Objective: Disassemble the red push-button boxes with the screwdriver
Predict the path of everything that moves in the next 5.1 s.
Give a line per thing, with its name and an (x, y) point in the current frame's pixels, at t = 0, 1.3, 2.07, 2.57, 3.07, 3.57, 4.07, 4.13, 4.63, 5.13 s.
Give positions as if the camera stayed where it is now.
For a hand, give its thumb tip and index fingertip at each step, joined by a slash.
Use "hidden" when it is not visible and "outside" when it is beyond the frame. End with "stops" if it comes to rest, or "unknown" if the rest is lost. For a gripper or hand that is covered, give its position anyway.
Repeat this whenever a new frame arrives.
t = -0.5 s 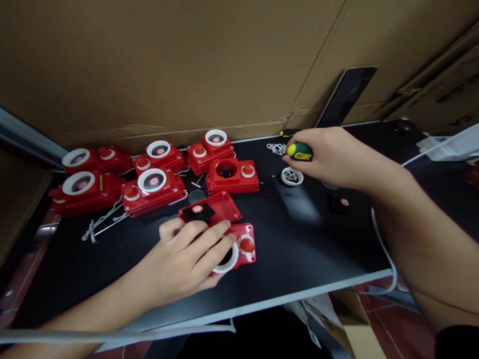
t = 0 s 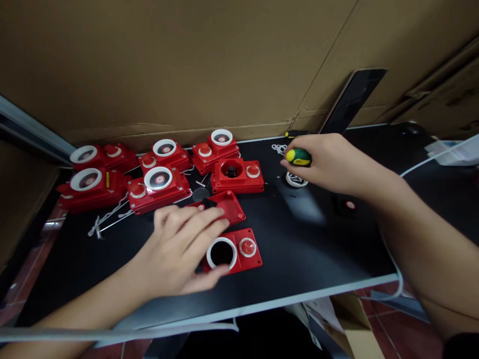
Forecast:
green and yellow screwdriver: (299, 158) (261, 264) (404, 203) (395, 214) (213, 192) (189, 189) (185, 193) (185, 193) (183, 190) (269, 178)
black button insert: hidden (213, 243) (352, 201) (343, 209) stops
left hand: (222, 253)/(222, 223) (216, 244)/(222, 235) (186, 214)/(198, 206) (181, 206)/(186, 203) (193, 234)/(188, 212) (191, 236)/(188, 214) (189, 240)/(189, 212) (189, 241)/(189, 211) (193, 244)/(189, 222) (191, 238)/(190, 210)
right hand: (285, 164)/(287, 164) (231, 255)/(224, 237) (364, 192)/(369, 196) (362, 201)/(370, 203) (220, 191)/(216, 189) (195, 198)/(198, 186) (192, 204)/(192, 189) (192, 204)/(192, 189) (192, 208)/(197, 193) (260, 201)/(273, 185)

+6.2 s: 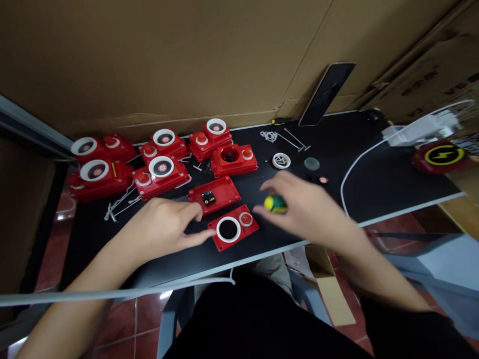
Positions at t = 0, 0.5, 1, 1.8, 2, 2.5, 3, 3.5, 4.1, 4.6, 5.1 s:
green and yellow screwdriver: (275, 204) (246, 236) (263, 193) (274, 199) stops
left hand: (209, 228)/(194, 220) (221, 242)/(199, 232) (222, 239)/(212, 215) (217, 240)/(213, 220) (219, 241)/(214, 217) (221, 245)/(217, 223) (221, 240)/(220, 219) (220, 240)/(220, 219) (220, 237)/(217, 214) stops
right hand: (259, 206)/(264, 190) (237, 236)/(234, 212) (259, 202)/(255, 187) (224, 232)/(228, 211) (231, 237)/(223, 212) (225, 234)/(232, 209) (229, 240)/(228, 207) (230, 237)/(233, 197) (233, 237)/(235, 193) (231, 238)/(232, 194) (226, 238)/(235, 190)

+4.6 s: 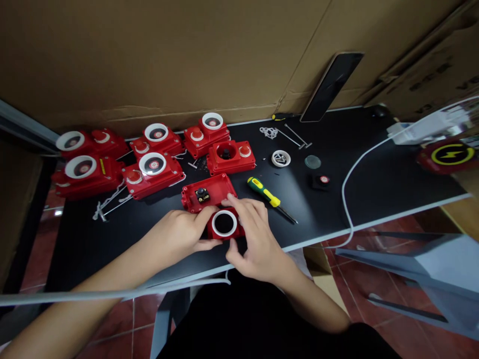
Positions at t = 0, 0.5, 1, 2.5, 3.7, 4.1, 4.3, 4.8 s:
red box cover with round opening: (228, 224) (228, 223) (227, 224) (234, 220) (231, 217) (233, 218) (233, 216) (221, 221)
white threaded ring: (224, 223) (225, 222) (225, 224) (263, 160) (271, 157) (275, 160) stops
left hand: (215, 236)/(213, 215) (215, 238)/(212, 215) (214, 239)/(212, 215) (218, 233)/(214, 210) (218, 232)/(214, 209) (218, 231)/(214, 210) (214, 230)/(213, 209) (198, 235)/(203, 211)
right hand: (227, 240)/(228, 194) (222, 239)/(230, 190) (223, 236)/(224, 196) (264, 168)/(254, 148) (273, 167)/(266, 149) (277, 167)/(270, 149) (287, 153)/(282, 140) (285, 153)/(278, 155)

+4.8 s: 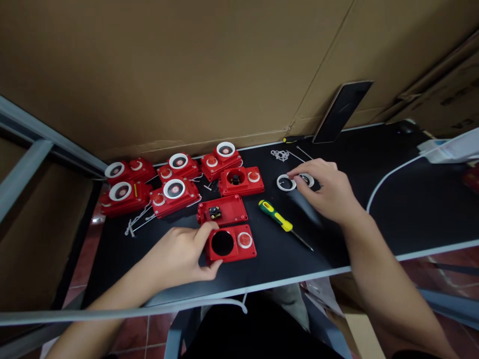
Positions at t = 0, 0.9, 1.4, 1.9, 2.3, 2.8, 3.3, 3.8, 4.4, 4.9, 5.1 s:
green and yellow screwdriver: (284, 223) (284, 223) (281, 211) (282, 207) (286, 210) (292, 217) stops
red box cover with round opening: (231, 243) (225, 210) (242, 208) (249, 206) stops
red box base with switch: (222, 210) (225, 219) (240, 218) (250, 216) stops
assembled red push-button box: (174, 196) (174, 196) (174, 196) (174, 196) (176, 196) (178, 196) (174, 200) (169, 206) (185, 220) stops
white cord: hidden hidden hidden hidden hidden hidden hidden (218, 231) (228, 243) (232, 237) (236, 242)
small metal T-shaped hammer: hidden hidden hidden hidden hidden hidden hidden (266, 255) (269, 267) (238, 254) (238, 254)
left hand: (210, 255)/(216, 232) (212, 222)/(210, 197) (228, 227)/(218, 195) (224, 223)/(216, 209) (184, 204)/(174, 182) (180, 208)/(174, 181) unknown
right hand: (295, 177)/(288, 179) (284, 191)/(278, 189) (275, 211)/(270, 202) (267, 217)/(269, 199) (273, 217)/(271, 201) (276, 215)/(274, 199) (238, 249)/(225, 196) (229, 234)/(234, 247) (234, 244)/(226, 250) (234, 242)/(252, 254) (236, 246)/(243, 257)

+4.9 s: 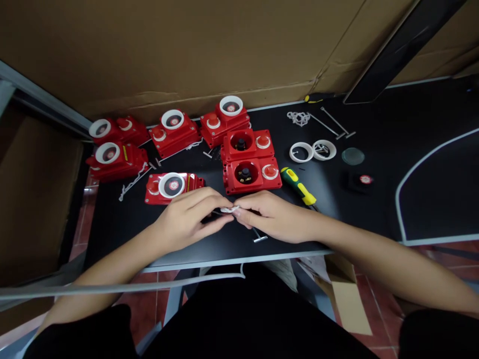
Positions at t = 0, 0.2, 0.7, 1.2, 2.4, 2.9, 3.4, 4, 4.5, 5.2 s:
white cord: (230, 209) (234, 215) (241, 205) (225, 205) (228, 205) (230, 215) (231, 214) (233, 211) (233, 209) (231, 216)
left hand: (230, 218)/(232, 210) (226, 210)/(229, 213) (236, 219)/(239, 205) (228, 207)/(229, 206) (224, 208)/(222, 203) (227, 211)/(228, 210) (227, 213)/(229, 211) (227, 212)/(229, 215) (227, 213)/(232, 213) (226, 215)/(227, 224)
right hand: (231, 214)/(250, 228) (233, 219)/(241, 231) (225, 215)/(244, 235) (229, 212)/(233, 224) (231, 215)/(238, 210) (227, 227)/(234, 218) (224, 214)/(231, 220) (223, 213)/(233, 221) (225, 214)/(236, 220) (225, 230)/(233, 220)

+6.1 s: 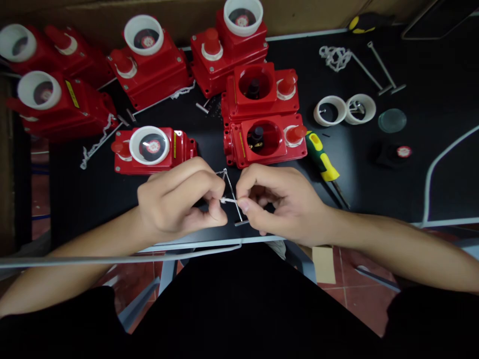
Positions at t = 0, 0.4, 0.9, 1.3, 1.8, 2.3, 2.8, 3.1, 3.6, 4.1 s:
white cord: (228, 200) (229, 208) (232, 206) (235, 209) (238, 205) (237, 201) (235, 205) (236, 200) (234, 201) (228, 196)
left hand: (228, 196)/(223, 205) (231, 202)/(225, 209) (230, 205)/(225, 203) (237, 203)/(228, 202) (237, 200)/(231, 198) (237, 200)/(234, 201) (234, 206)/(227, 202) (231, 209)/(226, 203) (231, 207)/(226, 203) (223, 203)/(214, 199)
right hand: (235, 207)/(250, 210) (241, 200)/(240, 206) (237, 195)/(233, 208) (237, 195)/(235, 206) (242, 190)/(237, 201) (248, 186)/(239, 195) (240, 192)/(230, 198) (244, 192)/(235, 203) (242, 195)/(236, 205) (247, 198)/(242, 208)

